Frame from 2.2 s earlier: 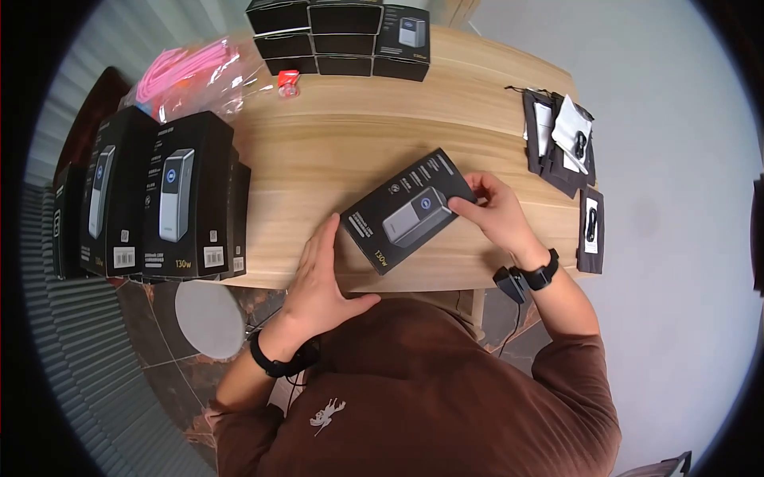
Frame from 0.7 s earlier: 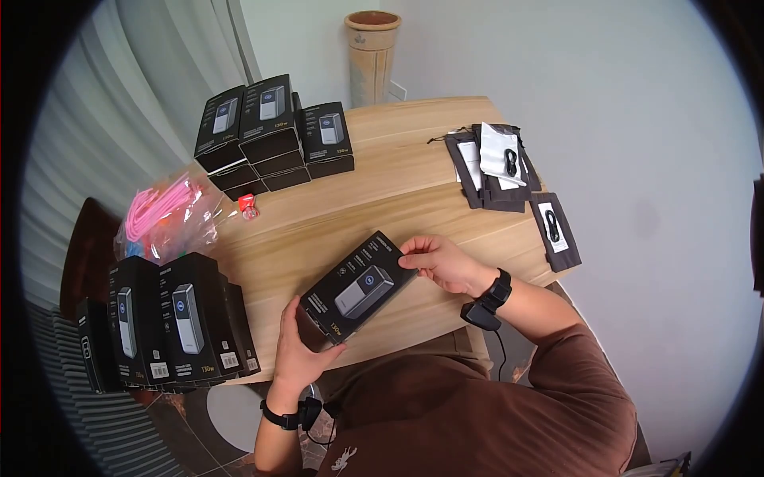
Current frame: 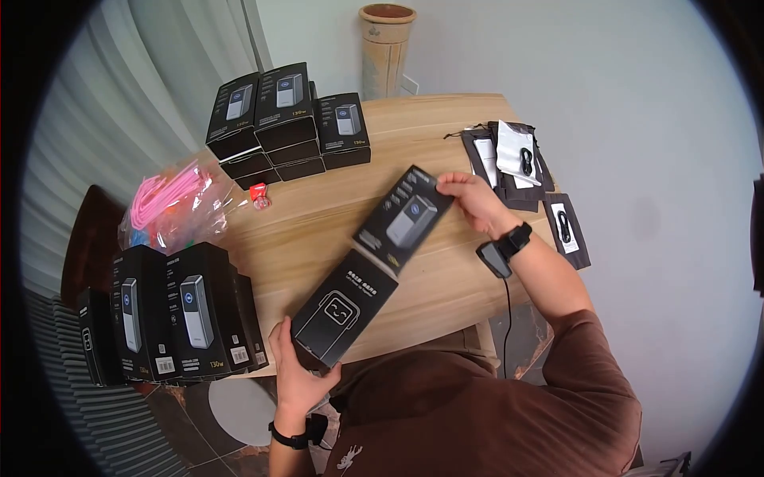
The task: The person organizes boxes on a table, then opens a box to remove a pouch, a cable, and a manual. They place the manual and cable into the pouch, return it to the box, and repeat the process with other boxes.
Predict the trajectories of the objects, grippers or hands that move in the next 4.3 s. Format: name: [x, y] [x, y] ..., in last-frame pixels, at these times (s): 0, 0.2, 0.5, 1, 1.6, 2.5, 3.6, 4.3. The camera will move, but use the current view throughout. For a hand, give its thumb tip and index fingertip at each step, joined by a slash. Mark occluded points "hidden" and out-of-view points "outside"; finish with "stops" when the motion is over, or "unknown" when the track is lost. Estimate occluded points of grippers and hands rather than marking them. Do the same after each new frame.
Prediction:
black printed product box sleeve: [405, 219] [403, 195] stops
black inner box with hinged lid: [341, 309] [328, 312] [317, 305] [323, 297] [330, 305] [338, 301] [345, 303] [343, 306]
left hand: [334, 364]/[286, 317] [330, 369]/[276, 328] [342, 359]/[279, 321] [341, 349]/[292, 312] [333, 345]/[292, 303] [298, 317]/[275, 279] [353, 357]/[318, 309] [348, 359]/[308, 312]
right hand: [439, 186]/[437, 184] [434, 162]/[430, 161] [445, 150]/[444, 141] [375, 335]/[353, 294] [371, 319]/[356, 282] [343, 304]/[333, 297] [368, 315]/[360, 302] [355, 302]/[339, 292]

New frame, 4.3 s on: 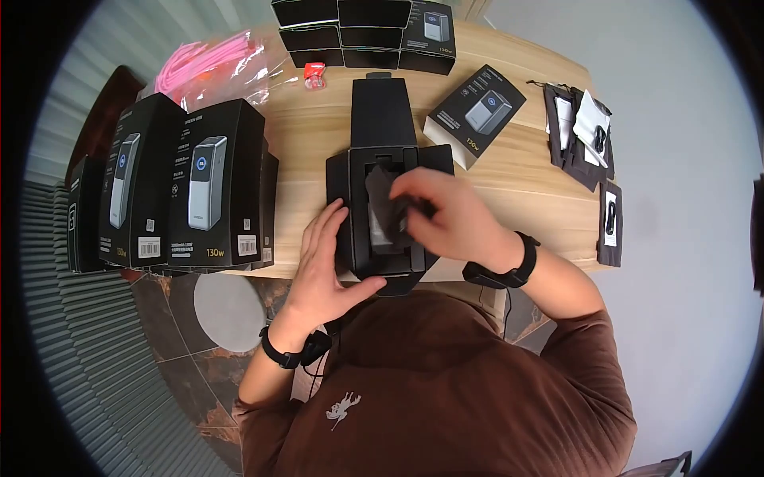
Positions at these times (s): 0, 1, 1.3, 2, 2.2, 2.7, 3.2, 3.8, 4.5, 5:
black inner box with hinged lid: [386, 215] [407, 198] stops
dark gray drawstring pouch: [388, 206] [527, 226] [548, 206] [560, 244] [555, 253] [567, 225] [550, 213] [587, 227] [548, 233] [540, 237]
left hand: [374, 278]/[345, 210] [544, 226]/[547, 218] [545, 211]/[540, 198] [552, 257]/[556, 239] [542, 257]/[555, 245] [554, 242]/[537, 250] [565, 270]/[555, 270] [536, 194]/[538, 198] [604, 204]/[588, 204] [547, 190]/[552, 177]
right hand: [409, 212]/[396, 195] [528, 242]/[532, 217] [538, 231]/[551, 208] [566, 240]/[562, 248] [565, 252]/[564, 263] [567, 282]/[579, 281] [560, 241]/[550, 208] [619, 244]/[599, 199] [521, 241]/[496, 215] [525, 279]/[514, 224]

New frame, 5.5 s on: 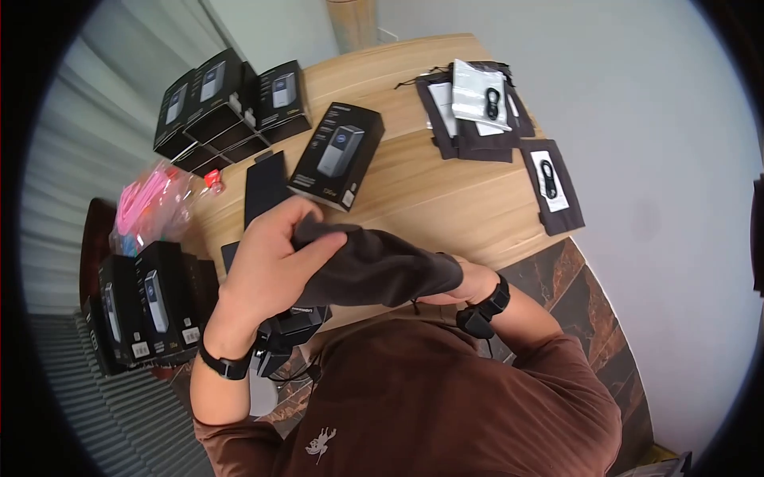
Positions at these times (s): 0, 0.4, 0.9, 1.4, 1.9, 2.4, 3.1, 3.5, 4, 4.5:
dark gray drawstring pouch: [368, 267] [369, 266] [354, 264] [306, 246] [354, 276] [368, 252] [373, 266] [352, 278] stops
coiled black USB cable: hidden hidden hidden [451, 215] [461, 215] [484, 195] [431, 200] [403, 243] [373, 262] [371, 252]
left hand: [325, 228]/[320, 229] [325, 223]/[328, 225] [275, 221]/[289, 219] [230, 232]/[249, 234] [310, 259]/[313, 255] [335, 241]/[304, 190] [392, 322]/[395, 273] [392, 277]/[387, 250] [344, 278]/[382, 275] [348, 253]/[366, 252]
right hand: [415, 266]/[381, 259] [398, 288]/[377, 267] [409, 266]/[394, 255] [474, 196]/[466, 208] [491, 174]/[452, 185] [530, 143]/[491, 166] [487, 151]/[452, 174] [431, 195]/[391, 224] [401, 235]/[411, 224] [397, 229]/[385, 205]

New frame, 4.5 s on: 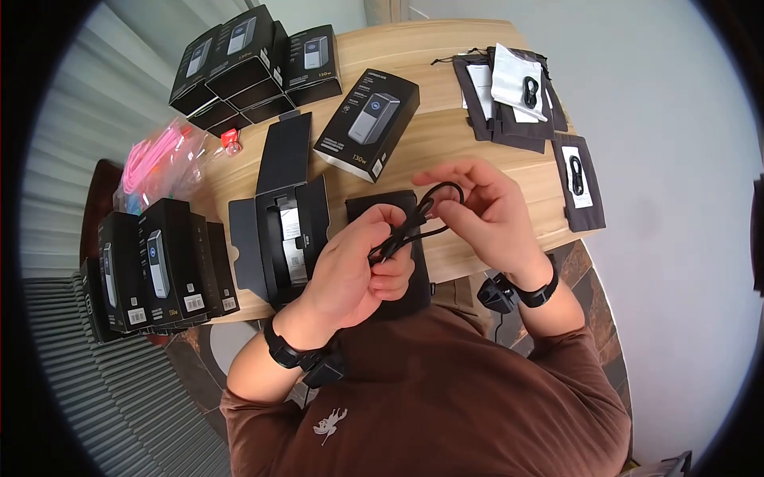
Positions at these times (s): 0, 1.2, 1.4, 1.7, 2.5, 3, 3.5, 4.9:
coiled black USB cable: [412, 224] [399, 214] [401, 226] [382, 221] [367, 219] [386, 235] [385, 234] [389, 211]
left hand: [385, 223]/[405, 223] [394, 241]/[397, 183] [398, 256]/[401, 189] [394, 251]/[392, 183] [381, 241]/[382, 192] [374, 264]/[411, 249] [373, 261]/[395, 267] [343, 238]/[371, 239]
right hand: [442, 202]/[434, 174] [396, 266]/[403, 250] [407, 266]/[409, 250] [404, 256]/[410, 248] [394, 256]/[401, 256] [403, 215]/[397, 191] [406, 237]/[401, 221] [432, 211]/[420, 173]

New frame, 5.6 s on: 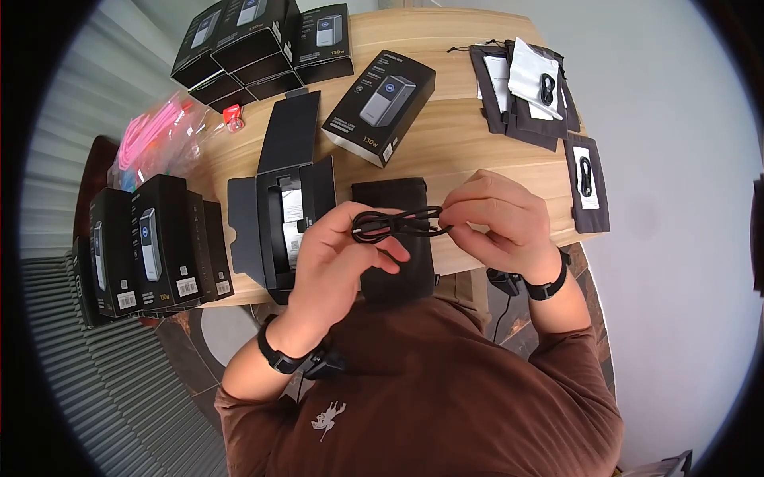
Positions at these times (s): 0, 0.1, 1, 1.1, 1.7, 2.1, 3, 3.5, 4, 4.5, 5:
coiled black USB cable: [399, 224] [403, 231] [403, 208] [406, 210] [422, 218] [426, 241] [431, 284] [431, 280] [429, 273] [433, 268] [429, 277]
left hand: [373, 244]/[388, 206] [388, 244]/[394, 198] [395, 217]/[385, 193] [397, 219]/[388, 196] [413, 225]/[404, 207] [419, 256]/[411, 246] [409, 297]/[427, 307] [412, 293]/[431, 302] [410, 293]/[432, 278] [423, 272]/[441, 270] [414, 282]/[436, 264]
right hand: [450, 221]/[448, 214] [455, 224]/[450, 218] [428, 245]/[441, 201] [434, 253]/[437, 208] [447, 223]/[443, 213] [446, 233]/[436, 229] [441, 292]/[442, 276] [439, 283]/[443, 271] [434, 285]/[439, 271] [429, 287]/[426, 236] [441, 300]/[426, 257]

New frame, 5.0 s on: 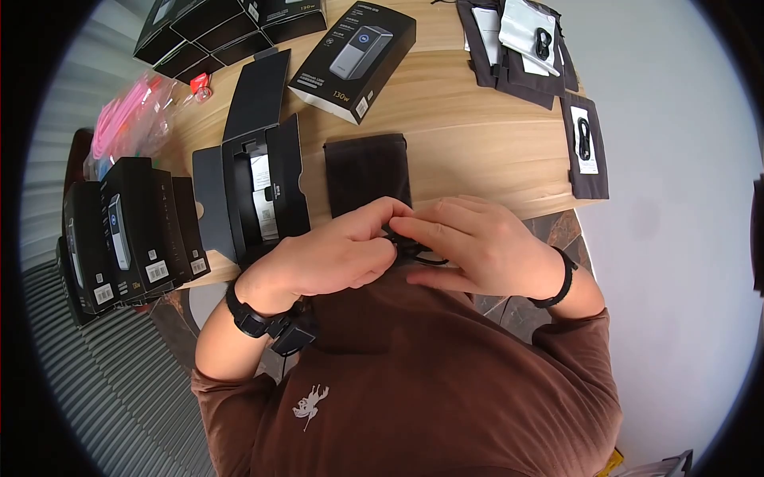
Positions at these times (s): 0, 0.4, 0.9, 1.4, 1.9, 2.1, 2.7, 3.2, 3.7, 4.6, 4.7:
coiled black USB cable: [407, 247] [403, 237] [417, 234] [410, 238] [391, 208] [402, 211] [402, 228] [393, 226] [374, 228] stops
left hand: [390, 252]/[416, 230] [383, 253]/[422, 209] [397, 244]/[425, 202] [393, 254]/[427, 204] [406, 216]/[403, 186] [406, 238]/[387, 194] [389, 234]/[383, 214] [365, 217]/[360, 211] [373, 219]/[371, 214] [395, 241]/[376, 220] [389, 234]/[378, 217]
right hand: [422, 273]/[401, 224] [414, 253]/[399, 218] [417, 254]/[405, 224] [421, 243]/[419, 219] [417, 219]/[412, 189] [432, 231]/[416, 169] [413, 239]/[407, 191] [395, 249]/[393, 180] [392, 253]/[396, 214] [388, 254]/[388, 230] [389, 252]/[390, 225]

